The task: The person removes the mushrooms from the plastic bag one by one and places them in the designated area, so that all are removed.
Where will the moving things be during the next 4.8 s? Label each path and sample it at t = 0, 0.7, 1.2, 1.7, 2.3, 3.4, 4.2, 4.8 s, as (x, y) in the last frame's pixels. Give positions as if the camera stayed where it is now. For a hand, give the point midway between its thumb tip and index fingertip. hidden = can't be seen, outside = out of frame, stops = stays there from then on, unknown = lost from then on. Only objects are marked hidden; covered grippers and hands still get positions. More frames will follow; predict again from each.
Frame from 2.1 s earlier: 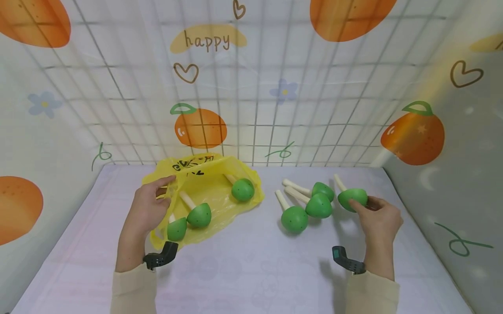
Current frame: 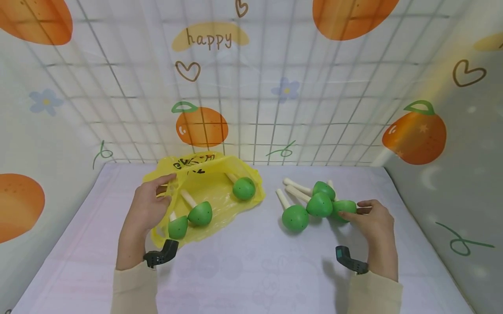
green toy mushroom with white stem: (199, 212) (199, 212) (199, 212) (199, 212) (199, 212) (198, 210) (204, 208) (223, 204)
right hand: (363, 207) (370, 187) (341, 174) (295, 172) (244, 187) (219, 206) (224, 205) (243, 199)

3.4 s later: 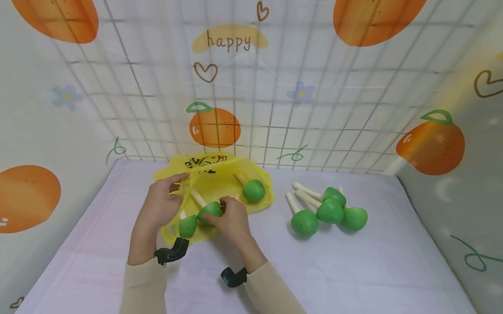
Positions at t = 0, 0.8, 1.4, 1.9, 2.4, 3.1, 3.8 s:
green toy mushroom with white stem: (207, 210) (214, 208) (235, 205) (258, 202) (296, 193) (366, 195) (390, 214)
right hand: (229, 207) (234, 206) (254, 201) (276, 198) (313, 189) (382, 190) (404, 211)

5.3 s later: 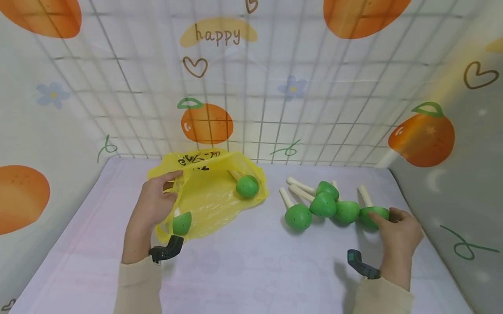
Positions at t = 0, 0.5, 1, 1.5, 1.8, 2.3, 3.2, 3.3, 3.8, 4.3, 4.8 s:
green toy mushroom with white stem: (182, 222) (182, 222) (182, 222) (182, 222) (182, 222) (182, 222) (182, 219) (182, 218) (184, 218) (191, 213) (208, 209)
right hand: (393, 208) (394, 200) (360, 179) (294, 177) (254, 187) (220, 202) (202, 214) (201, 214) (202, 213) (212, 208) (228, 204)

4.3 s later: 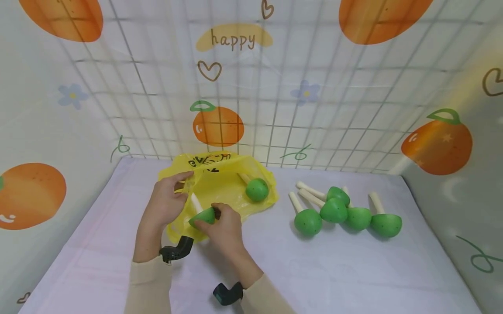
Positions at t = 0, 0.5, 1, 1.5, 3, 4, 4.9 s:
green toy mushroom with white stem: (201, 215) (219, 211) (247, 206) (286, 210) (357, 253) (342, 239) (334, 236)
right hand: (221, 210) (238, 206) (266, 201) (304, 206) (370, 247) (357, 232) (349, 228)

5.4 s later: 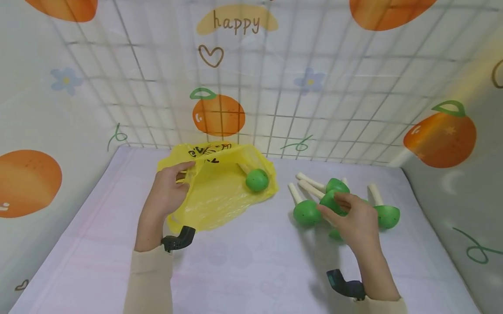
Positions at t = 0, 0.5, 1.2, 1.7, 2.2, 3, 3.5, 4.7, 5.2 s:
green toy mushroom with white stem: (256, 179) (256, 179) (252, 179) (247, 183) (248, 183) (248, 183) (257, 186) (350, 198) (385, 213)
right hand: (339, 198) (280, 182) (269, 178) (265, 177) (263, 181) (263, 181) (274, 184) (364, 194) (398, 209)

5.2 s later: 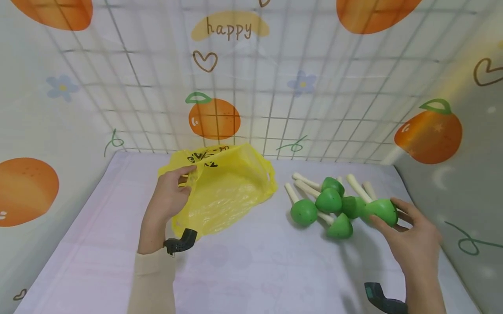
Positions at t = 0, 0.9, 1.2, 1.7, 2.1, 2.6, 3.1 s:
green toy mushroom with white stem: (378, 209) (392, 237) (395, 246) (389, 254) (381, 252) stops
right hand: (390, 205) (408, 230) (410, 240) (403, 246) (396, 243) (396, 239) (393, 235)

